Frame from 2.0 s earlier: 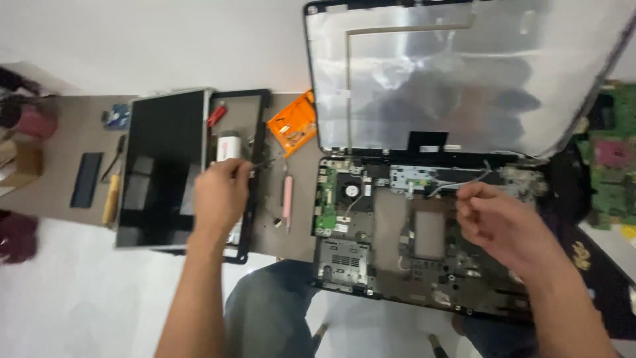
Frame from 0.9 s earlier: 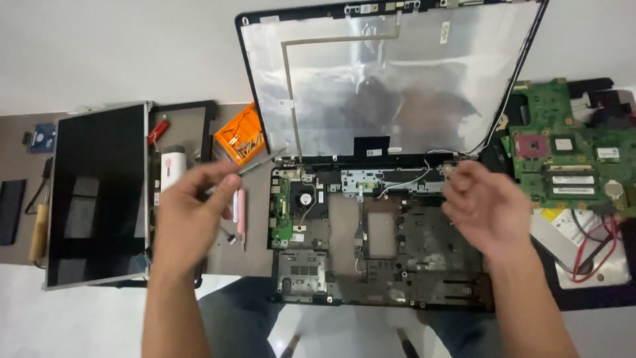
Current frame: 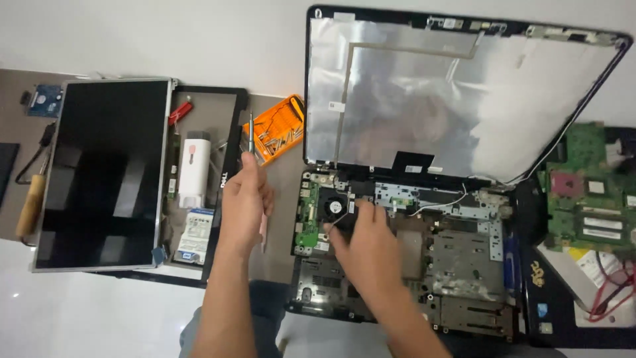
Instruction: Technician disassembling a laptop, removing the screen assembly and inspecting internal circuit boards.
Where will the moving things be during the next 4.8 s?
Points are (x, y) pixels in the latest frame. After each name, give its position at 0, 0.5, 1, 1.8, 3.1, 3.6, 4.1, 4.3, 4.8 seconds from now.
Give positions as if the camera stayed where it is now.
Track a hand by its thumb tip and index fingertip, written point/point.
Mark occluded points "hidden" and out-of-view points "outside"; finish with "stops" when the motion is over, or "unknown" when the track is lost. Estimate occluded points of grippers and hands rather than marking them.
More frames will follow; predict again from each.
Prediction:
slim metal screwdriver: (251, 145) (252, 145) (265, 148) (304, 196) stops
laptop cooling fan: (336, 207) (342, 209) (450, 269) (493, 239) (474, 233) (483, 241) (477, 235) (472, 235) (460, 223)
white cleaning brush: (194, 170) (194, 170) (194, 170) (194, 170) (462, 222) (475, 243) (477, 235) (466, 234) (466, 235)
left hand: (245, 154)/(258, 191) (255, 154)/(272, 183) (260, 163)/(266, 180) (258, 182)/(253, 176) (468, 243)/(448, 209) (482, 253)/(465, 220) (482, 248)/(466, 218) (474, 245)/(457, 215) (471, 241)/(451, 212)
right hand: (333, 229)/(362, 204) (335, 221)/(363, 202) (495, 274)/(425, 247) (504, 238)/(474, 231) (473, 253)/(472, 240) (469, 252)/(476, 255) (466, 253)/(475, 255) (465, 252)/(467, 249) (455, 263)/(456, 230)

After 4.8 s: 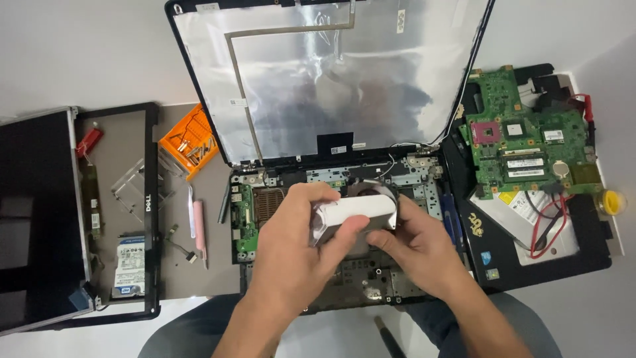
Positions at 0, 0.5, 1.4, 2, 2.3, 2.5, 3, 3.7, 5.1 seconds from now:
laptop cooling fan: (376, 195) (387, 209) (401, 210) (379, 261) (374, 279) (382, 293) (398, 205) (389, 219) (381, 222)
white cleaning brush: (353, 214) (298, 193) (304, 200) (319, 211) (313, 216) (309, 213) (319, 192) (320, 222) (305, 216)
left hand: (357, 220)/(331, 194) (310, 202)/(271, 172) (271, 173)/(265, 174) (285, 184)/(289, 165) (278, 181)/(285, 168) (272, 175)/(275, 167) (311, 200)/(294, 176) (326, 231)/(305, 202) (311, 221)/(288, 195)
right hand: (372, 238)/(369, 205) (397, 215)/(385, 201) (394, 211)/(388, 196) (376, 258)/(344, 209) (374, 274)/(326, 222) (384, 294)/(320, 227) (413, 194)/(394, 177) (398, 213)/(389, 198) (391, 213)/(386, 193)

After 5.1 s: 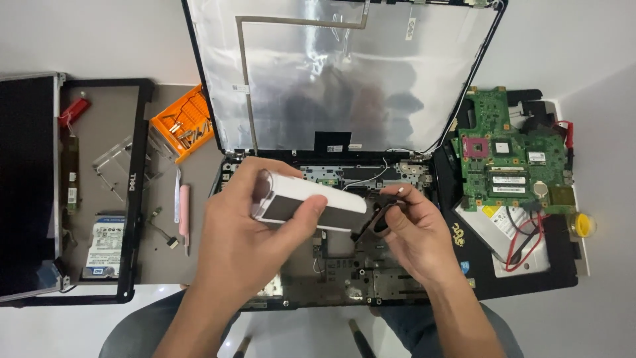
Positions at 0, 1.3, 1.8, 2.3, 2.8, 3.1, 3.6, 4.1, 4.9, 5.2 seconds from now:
laptop cooling fan: (379, 219) (373, 218) (371, 220) (371, 221) (372, 218) (369, 219) (367, 219) (368, 219) (396, 229) (391, 235)
white cleaning brush: (313, 204) (320, 206) (319, 207) (319, 209) (320, 212) (316, 206) (312, 209) (315, 213) (343, 162) (404, 163)
left hand: (318, 210)/(297, 182) (325, 213)/(303, 184) (324, 212)/(300, 183) (324, 216)/(300, 186) (327, 219)/(305, 191) (320, 211)/(296, 184) (319, 216)/(294, 188) (323, 221)/(301, 192) (346, 180)/(329, 150) (395, 177)/(399, 144)
right hand: (390, 211)/(385, 191) (385, 213)/(378, 195) (382, 213)/(378, 195) (383, 214)/(376, 196) (382, 213)/(375, 196) (382, 212)/(375, 196) (379, 214)/(372, 197) (380, 212)/(373, 196) (385, 214)/(384, 201) (383, 224)/(383, 209)

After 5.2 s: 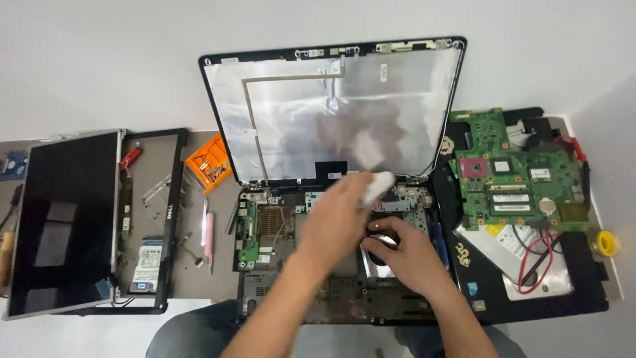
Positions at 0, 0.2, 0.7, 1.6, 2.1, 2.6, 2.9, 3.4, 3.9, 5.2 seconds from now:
laptop cooling fan: (380, 255) (382, 252) (363, 256) (373, 271) (380, 280) (377, 313) (373, 319) (369, 335) (358, 344) hidden
white cleaning brush: (374, 190) (298, 186) (196, 150) (448, 77) (469, 77) (448, 178) (395, 169) (463, 212) (449, 209) (381, 243)
left hand: (367, 203)/(368, 175) (295, 204)/(288, 178) (195, 168)/(187, 140) (432, 130)/(441, 67) (457, 131)/(482, 80) (423, 206)/(454, 174) (387, 185)/(386, 161) (447, 223)/(465, 198) (462, 208)/(436, 200) (389, 257)/(375, 238)
right hand: (371, 244)/(373, 231) (372, 243)/(372, 230) (359, 246)/(362, 237) (370, 253)/(372, 245) (367, 259)/(369, 255) (366, 306)/(355, 284) (365, 311)/(356, 289) (365, 325)/(361, 306) (376, 353)/(356, 338) (291, 353)/(292, 350)

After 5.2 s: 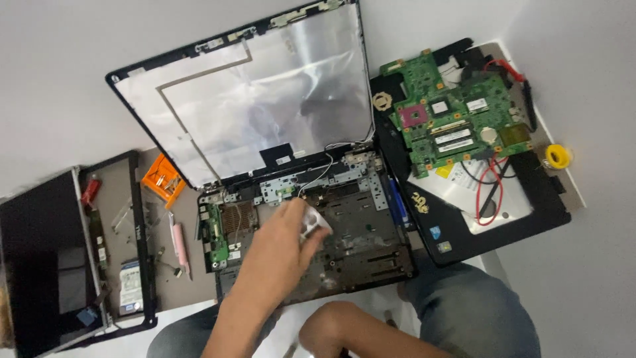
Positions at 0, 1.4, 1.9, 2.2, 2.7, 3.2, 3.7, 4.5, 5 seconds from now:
white cleaning brush: (313, 222) (288, 187) (222, 202) (227, 228) (216, 254) (189, 295) (232, 303) (181, 253) (167, 217)
left hand: (323, 233)/(307, 218) (284, 194)/(276, 172) (221, 208)/(205, 208) (228, 228)/(211, 229) (214, 259)/(198, 263) (202, 293)/(182, 300) (228, 309)/(209, 307) (184, 255)/(165, 259) (166, 220)/(147, 223)

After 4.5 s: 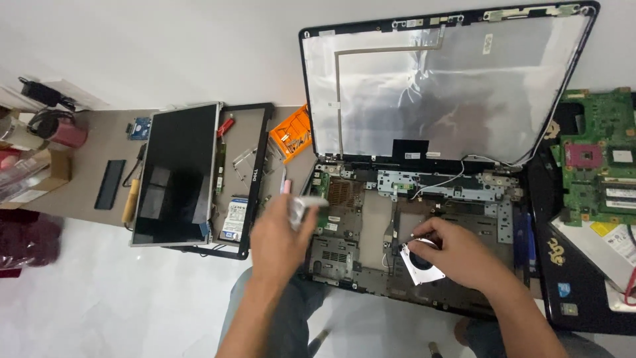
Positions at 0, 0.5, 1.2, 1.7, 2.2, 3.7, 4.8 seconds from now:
laptop cooling fan: (422, 259) (421, 257) (418, 249) (420, 227) (463, 236) (268, 193) (258, 177)
white cleaning brush: (304, 207) (301, 170) (285, 182) (291, 184) (291, 177) stops
left hand: (313, 210)/(295, 207) (308, 172)/(289, 169) (284, 179)/(265, 191) (301, 207)/(282, 205) (275, 198)/(270, 193) (196, 158)/(201, 161) (298, 178)/(300, 178)
right hand: (414, 245)/(416, 237) (413, 241)/(416, 235) (414, 233)/(414, 226) (425, 215)/(431, 201) (458, 216)/(468, 216) (272, 191)/(291, 181) (355, 242)/(356, 241)

